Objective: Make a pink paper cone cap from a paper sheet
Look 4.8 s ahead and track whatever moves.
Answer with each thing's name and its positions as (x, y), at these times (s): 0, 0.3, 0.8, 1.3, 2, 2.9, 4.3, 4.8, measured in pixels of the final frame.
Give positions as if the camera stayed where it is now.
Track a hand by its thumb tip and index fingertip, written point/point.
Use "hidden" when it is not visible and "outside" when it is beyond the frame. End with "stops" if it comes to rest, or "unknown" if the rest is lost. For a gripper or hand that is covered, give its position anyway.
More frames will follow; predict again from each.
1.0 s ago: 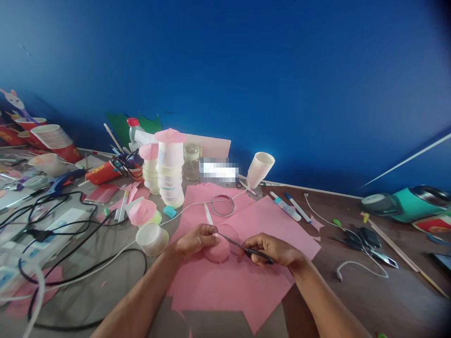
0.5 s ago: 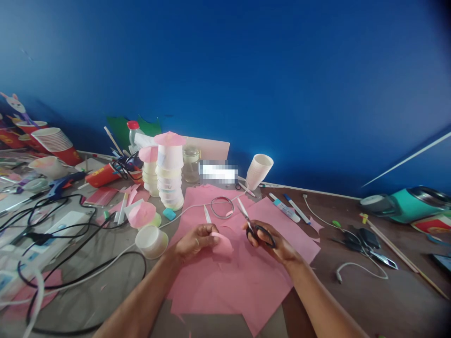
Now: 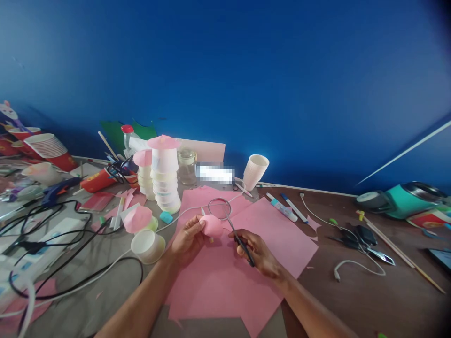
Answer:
pink paper circle: (211, 225) (212, 225) (213, 227) (213, 227) (211, 225) (217, 234) (214, 240) (210, 227)
black-handled scissors: (240, 242) (235, 243) (235, 244) (236, 246) (237, 234) (237, 241) (239, 247) (242, 229)
left hand: (206, 220)/(205, 224) (207, 219)/(204, 224) (209, 221)/(205, 225) (210, 221)/(207, 226) (207, 220)/(206, 224) (212, 226)/(210, 231) (212, 230)/(208, 234) (206, 221)/(203, 228)
right hand: (234, 247)/(229, 240) (227, 250)/(225, 245) (229, 252)/(227, 246) (229, 252)/(227, 248) (233, 240)/(228, 236) (236, 248)/(228, 243) (236, 255)/(230, 252) (244, 230)/(243, 217)

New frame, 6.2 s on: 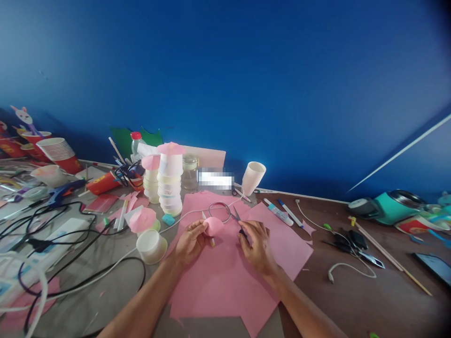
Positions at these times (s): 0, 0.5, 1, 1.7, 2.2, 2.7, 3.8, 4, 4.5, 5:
pink paper circle: (214, 226) (221, 232) (225, 238) (228, 246) (230, 248) (229, 241) (230, 236) (227, 233) (199, 212) (224, 230)
left hand: (209, 222)/(208, 232) (216, 229)/(214, 233) (223, 238)/(223, 241) (229, 241)/(223, 248) (232, 245)/(220, 251) (228, 241)/(219, 246) (227, 240)/(221, 243) (225, 238)/(218, 241) (202, 216)/(197, 223) (212, 232)/(218, 235)
right hand: (243, 232)/(239, 223) (236, 237)/(231, 231) (232, 234)/(230, 232) (232, 237)/(237, 248) (231, 236)/(238, 247) (246, 226)/(236, 230) (237, 233)/(233, 241) (240, 230)/(235, 235) (234, 240)/(230, 237) (241, 233)/(238, 224)

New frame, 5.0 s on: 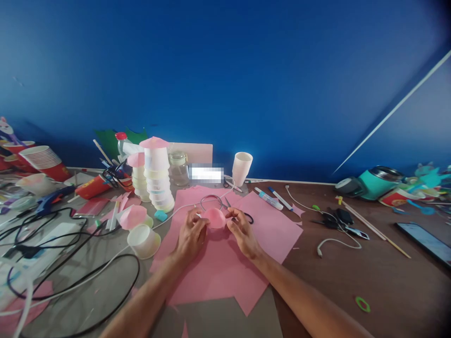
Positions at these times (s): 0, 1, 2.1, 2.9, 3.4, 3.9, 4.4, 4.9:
pink paper circle: (214, 219) (225, 223) (214, 227) (209, 221) (188, 205) (186, 205) (198, 215) (200, 219)
left hand: (203, 223)/(209, 225) (209, 223)/(210, 223) (205, 220)/(201, 231) (201, 217)/(194, 228) (180, 207)/(179, 217) (178, 205)/(177, 217) (189, 210)/(188, 220) (191, 211)/(190, 221)
right hand: (229, 219)/(227, 212) (225, 226)/(228, 212) (224, 226)/(224, 217) (226, 222)/(226, 215) (223, 229)/(219, 221) (224, 230)/(218, 223) (240, 218)/(238, 216) (235, 206)/(232, 203)

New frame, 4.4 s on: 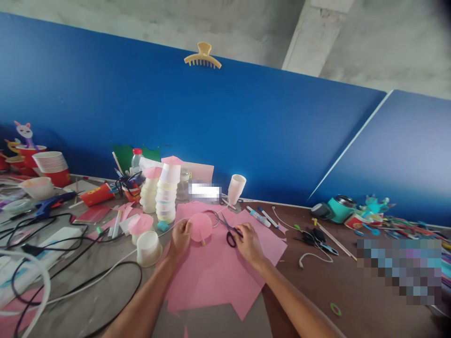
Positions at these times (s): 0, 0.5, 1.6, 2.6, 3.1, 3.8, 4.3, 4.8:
pink paper circle: (200, 226) (201, 230) (197, 223) (202, 230) (203, 235) (204, 230) (198, 215) (201, 220)
black-handled scissors: (230, 230) (228, 230) (223, 221) (233, 225) stops
glue stick with blue end: (260, 218) (260, 218) (260, 218) (252, 210) (211, 229) (217, 235) (228, 224) (225, 230)
left hand: (193, 220)/(191, 230) (194, 221)/(192, 231) (188, 218)/(189, 225) (195, 221)/(197, 222) (201, 224)/(204, 222) (198, 219)/(202, 226) (195, 230)/(195, 222) (192, 233)/(197, 227)
right hand: (236, 232)/(234, 231) (231, 221)/(228, 218) (224, 224)/(222, 224) (254, 212)/(254, 205) (216, 231)/(214, 225) (213, 238)/(216, 240) (223, 226)/(221, 219) (220, 235)/(217, 221)

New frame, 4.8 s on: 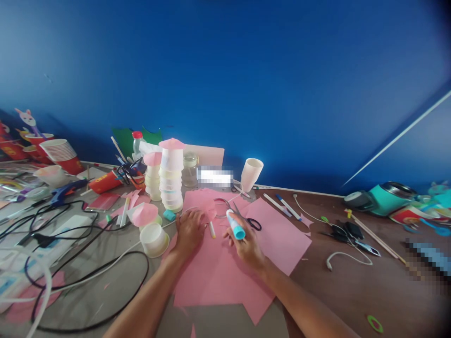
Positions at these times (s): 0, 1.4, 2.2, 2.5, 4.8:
pink paper circle: (209, 208) (219, 229) (218, 235) (218, 237) (220, 231)
white pen: (212, 228) (212, 213) stops
left hand: (200, 223)/(205, 216) (208, 232)/(215, 229) (206, 232)/(221, 226) (207, 231)/(218, 214) (210, 231)/(221, 218)
right hand: (231, 229)/(226, 213) (227, 231)/(223, 213) (240, 217)/(230, 218) (229, 228)/(225, 225) unknown

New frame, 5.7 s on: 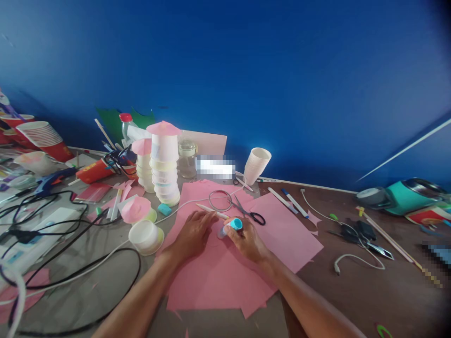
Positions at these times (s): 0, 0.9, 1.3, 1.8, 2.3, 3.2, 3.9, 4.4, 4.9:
glue stick with blue end: (231, 227) (227, 224) (232, 219) (232, 220) (232, 222) (232, 227) (238, 214) (233, 228) (228, 228)
right hand: (226, 225)/(224, 234) (223, 224)/(222, 226) (228, 218)/(224, 224) (227, 221)/(224, 227) (230, 216)/(228, 229) (227, 222)/(230, 234) (239, 210)/(232, 214) (230, 220)/(229, 236) (219, 228)/(224, 239)

